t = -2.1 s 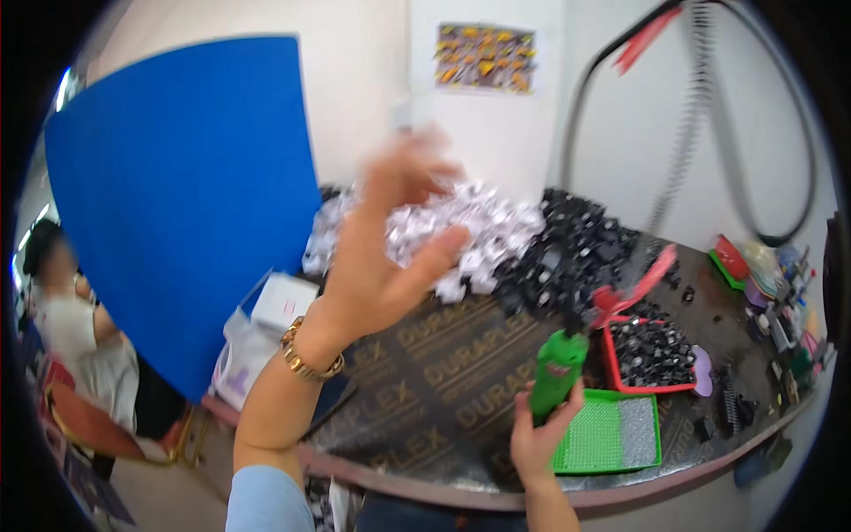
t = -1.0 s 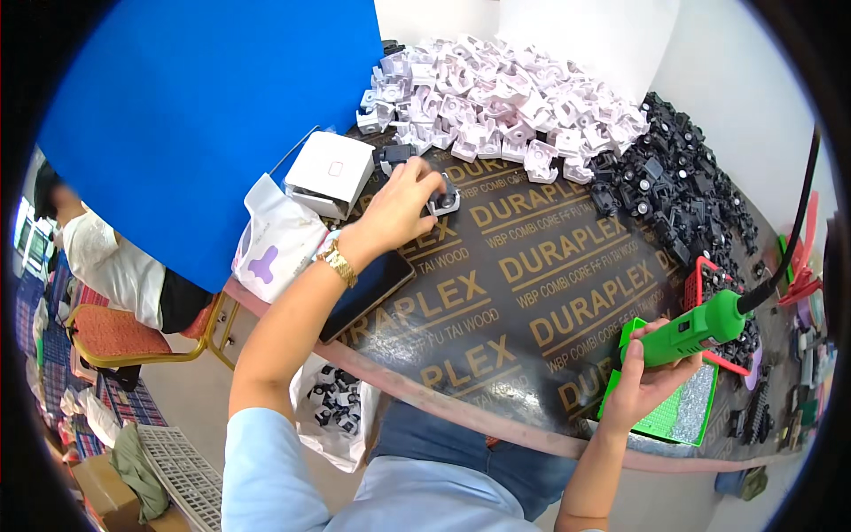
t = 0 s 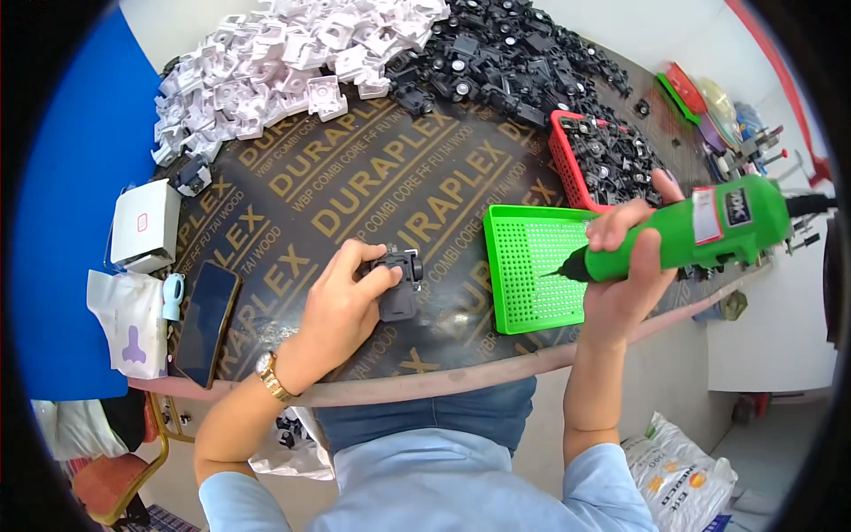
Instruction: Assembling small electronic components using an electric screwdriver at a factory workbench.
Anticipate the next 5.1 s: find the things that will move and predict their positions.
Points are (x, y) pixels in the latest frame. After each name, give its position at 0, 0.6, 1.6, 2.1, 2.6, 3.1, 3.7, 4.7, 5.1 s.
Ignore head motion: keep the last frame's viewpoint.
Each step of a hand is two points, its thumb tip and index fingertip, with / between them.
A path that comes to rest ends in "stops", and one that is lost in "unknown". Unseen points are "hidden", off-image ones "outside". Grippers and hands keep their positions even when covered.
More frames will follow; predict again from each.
green electric screwdriver: (681, 234) (654, 231) (633, 226) (529, 190) (490, 191) (478, 185) (509, 214) (652, 282) (653, 284)
black and white plastic assembly: (395, 279) (411, 286) (419, 286) (421, 287) (421, 289) (423, 289) (423, 282) (422, 294) (421, 292)
left hand: (376, 293)/(393, 275) (385, 310)/(408, 282) (402, 314)/(422, 283) (405, 321)/(426, 285) (406, 321)/(427, 285) (405, 318)/(428, 286) (396, 312)/(431, 288) (399, 321)/(424, 294) (401, 323)/(424, 292)
right hand: (636, 231)/(652, 171) (614, 237)/(624, 181) (671, 232)/(620, 134) (543, 186)/(490, 106) (457, 212)/(455, 132) (418, 207)/(442, 159) (446, 249)/(485, 152) (617, 292)/(633, 225) (637, 309)/(643, 222)

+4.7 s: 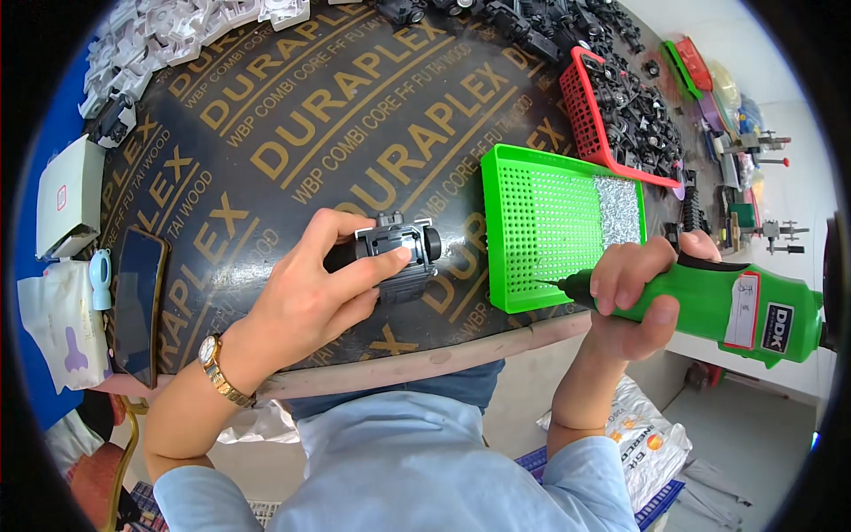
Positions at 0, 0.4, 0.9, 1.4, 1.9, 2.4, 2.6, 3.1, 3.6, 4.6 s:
green electric screwdriver: (711, 305) (718, 313) (647, 306) (564, 245) (539, 261) (737, 310) (723, 304) (706, 305) (737, 337) (466, 118)
black and white plastic assembly: (398, 255) (397, 253) (402, 257) (405, 255) (409, 251) (396, 260) (402, 256) (400, 258) (416, 261) (412, 294)
left hand: (367, 289)/(402, 258) (369, 292)/(402, 256) (377, 304)/(410, 259) (379, 299)/(405, 259) (384, 302)/(409, 259) (381, 299)/(403, 263) (379, 301)/(404, 266) (373, 303)/(404, 265) (365, 292)/(408, 265) (371, 293)/(418, 296)
right hand: (676, 311)/(692, 220) (701, 344)/(712, 225) (670, 473)/(702, 130) (579, 379)/(519, 114) (508, 348)/(514, 110) (764, 396)/(764, 183) (720, 315)/(722, 214) (693, 316)/(700, 232) (761, 404)/(773, 217) (359, 239)/(410, 86)

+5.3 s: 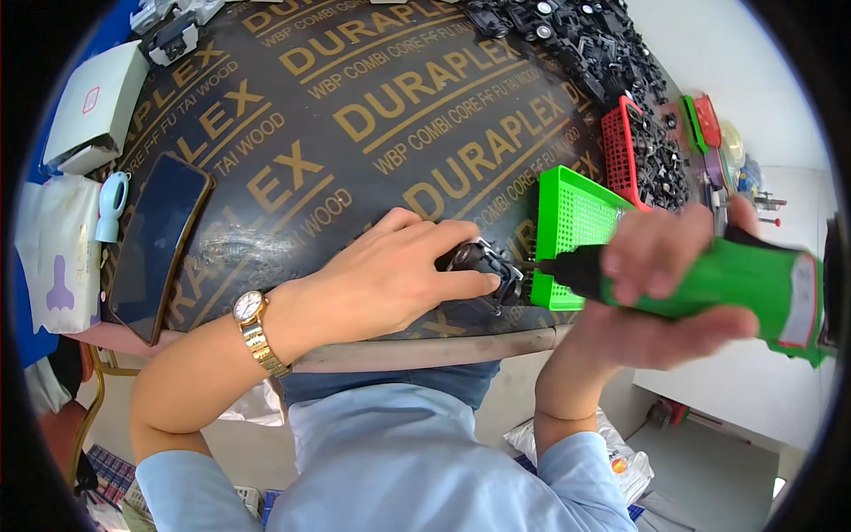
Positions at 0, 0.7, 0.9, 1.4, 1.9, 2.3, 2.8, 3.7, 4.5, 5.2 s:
green electric screwdriver: (725, 282) (706, 305) (706, 303) (728, 340) (677, 308) (613, 337) (636, 305) (724, 365) (704, 338) (704, 327)
black and white plastic assembly: (481, 273) (465, 251) (465, 251) (474, 254) (474, 252) (480, 250) (485, 259) (470, 247) (220, 376) hidden
left hand: (445, 288)/(491, 287) (419, 287)/(472, 252) (431, 287)/(469, 255) (432, 291)/(478, 251) (440, 289)/(482, 251) (451, 285)/(476, 256) (452, 284)/(474, 252) (437, 247)/(462, 235) (205, 362)/(209, 358) (238, 387)/(239, 366)
right hand: (753, 343)/(730, 181) (711, 325)/(708, 245) (704, 313)/(702, 242) (736, 427)/(766, 281) (680, 426)/(687, 198) (559, 439)/(590, 241) (600, 370)/(609, 197) (718, 415)/(751, 296) (691, 374)/(701, 286) (687, 347)/(695, 274)

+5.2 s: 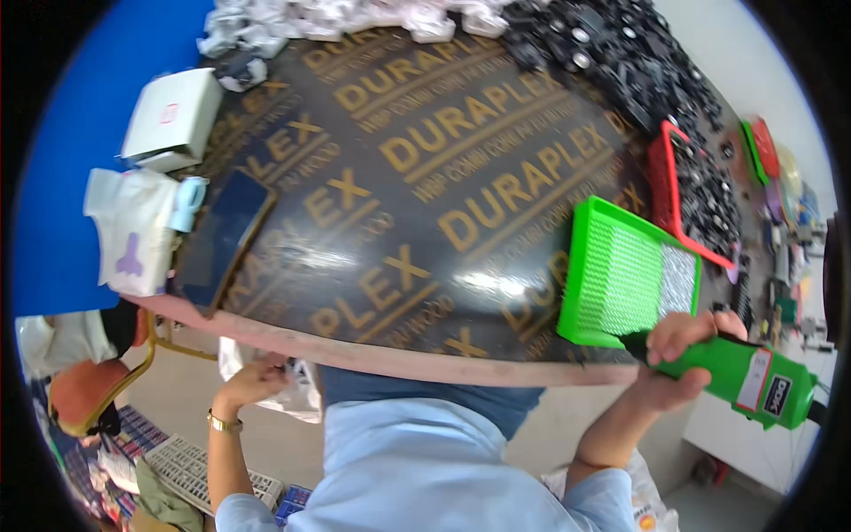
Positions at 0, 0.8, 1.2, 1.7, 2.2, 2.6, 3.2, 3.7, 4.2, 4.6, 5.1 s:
green electric screwdriver: (729, 368) (748, 389) (756, 357) (752, 339) (751, 333) (758, 315) (699, 246) (677, 244) (676, 256) (748, 339) (735, 365)
black and white plastic assembly: (242, 72) (304, 125) (436, 219) (438, 247) (441, 255) (486, 273) (506, 283) (507, 285) (508, 281) (508, 288) (501, 284)
left hand: (281, 383)/(285, 365) (311, 120)/(298, 91) (414, 265)/(408, 184) (436, 296)/(453, 220) (443, 299)/(440, 227) (456, 283)/(490, 261) (477, 296)/(512, 274) (478, 296)/(509, 272) (475, 296)/(513, 272) (470, 298)/(513, 278) (459, 298)/(509, 277)
right hand: (704, 391)/(725, 307) (741, 421)/(755, 332) (768, 402)/(772, 286) (764, 392)/(761, 261) (763, 390)/(755, 249) (779, 379)/(768, 215) (634, 288)/(626, 136) (619, 257)/(626, 163) (635, 295)/(643, 146) (744, 467)/(784, 252) (721, 428)/(746, 305)

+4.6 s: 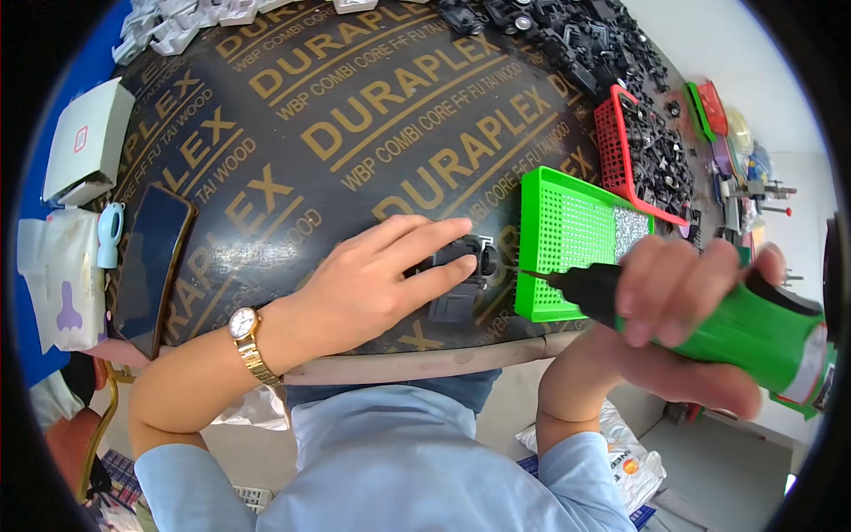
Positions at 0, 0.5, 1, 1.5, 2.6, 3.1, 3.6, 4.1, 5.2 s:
green electric screwdriver: (731, 326) (707, 335) (702, 332) (721, 361) (645, 294) (669, 332) (705, 348) (703, 332) (621, 280)
left hand: (421, 286)/(466, 262) (409, 288)/(462, 261) (406, 289)/(464, 259) (420, 295)/(477, 264) (444, 305)/(477, 274) (435, 303)/(476, 274) (419, 299)/(470, 276) (414, 299)/(471, 273) (432, 300)/(463, 283)
right hand: (732, 443)/(772, 245) (699, 396)/(715, 276) (690, 390)/(701, 276) (722, 459)/(767, 300) (648, 421)/(640, 222) (676, 445)/(715, 221) (700, 390)/(723, 283) (698, 371)/(709, 273) (615, 439)/(604, 154)

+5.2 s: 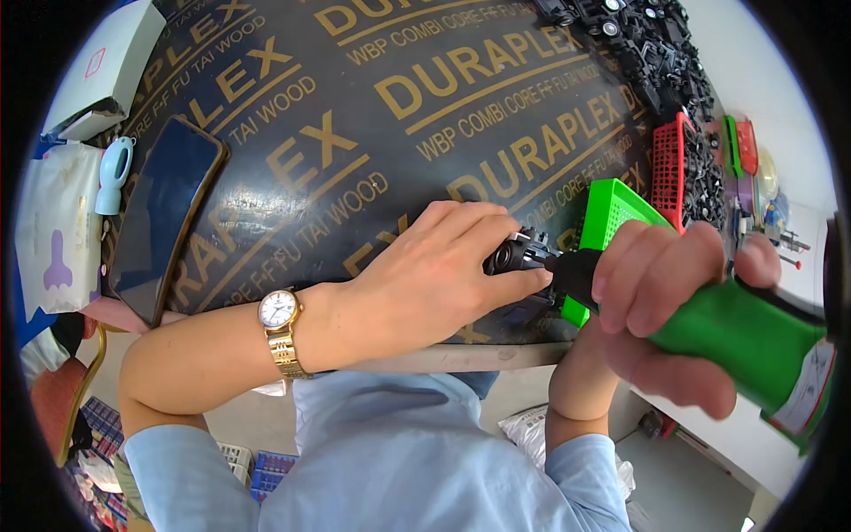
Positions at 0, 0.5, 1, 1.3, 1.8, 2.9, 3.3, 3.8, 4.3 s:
green electric screwdriver: (731, 338) (710, 316) (715, 320) (705, 407) (733, 387) (734, 401) (728, 400) (725, 401) (693, 419)
black and white plastic assembly: (524, 261) (525, 282) (527, 289) (526, 300) (513, 272) (513, 271) (521, 274) stops
left hand: (492, 294)/(526, 282) (480, 283)/(534, 301) (486, 293)/(539, 305) (495, 324)/(535, 326) (454, 293)/(535, 275) (454, 305)/(533, 271) (466, 303)/(533, 276) unknown
right hand: (683, 461)/(757, 240) (685, 442)/(708, 235) (695, 451)/(741, 217) (654, 499)/(747, 368) (701, 450)/(757, 334) (716, 482)/(773, 364) (691, 514)/(784, 346) (686, 512)/(782, 351) (635, 527)/(739, 356)

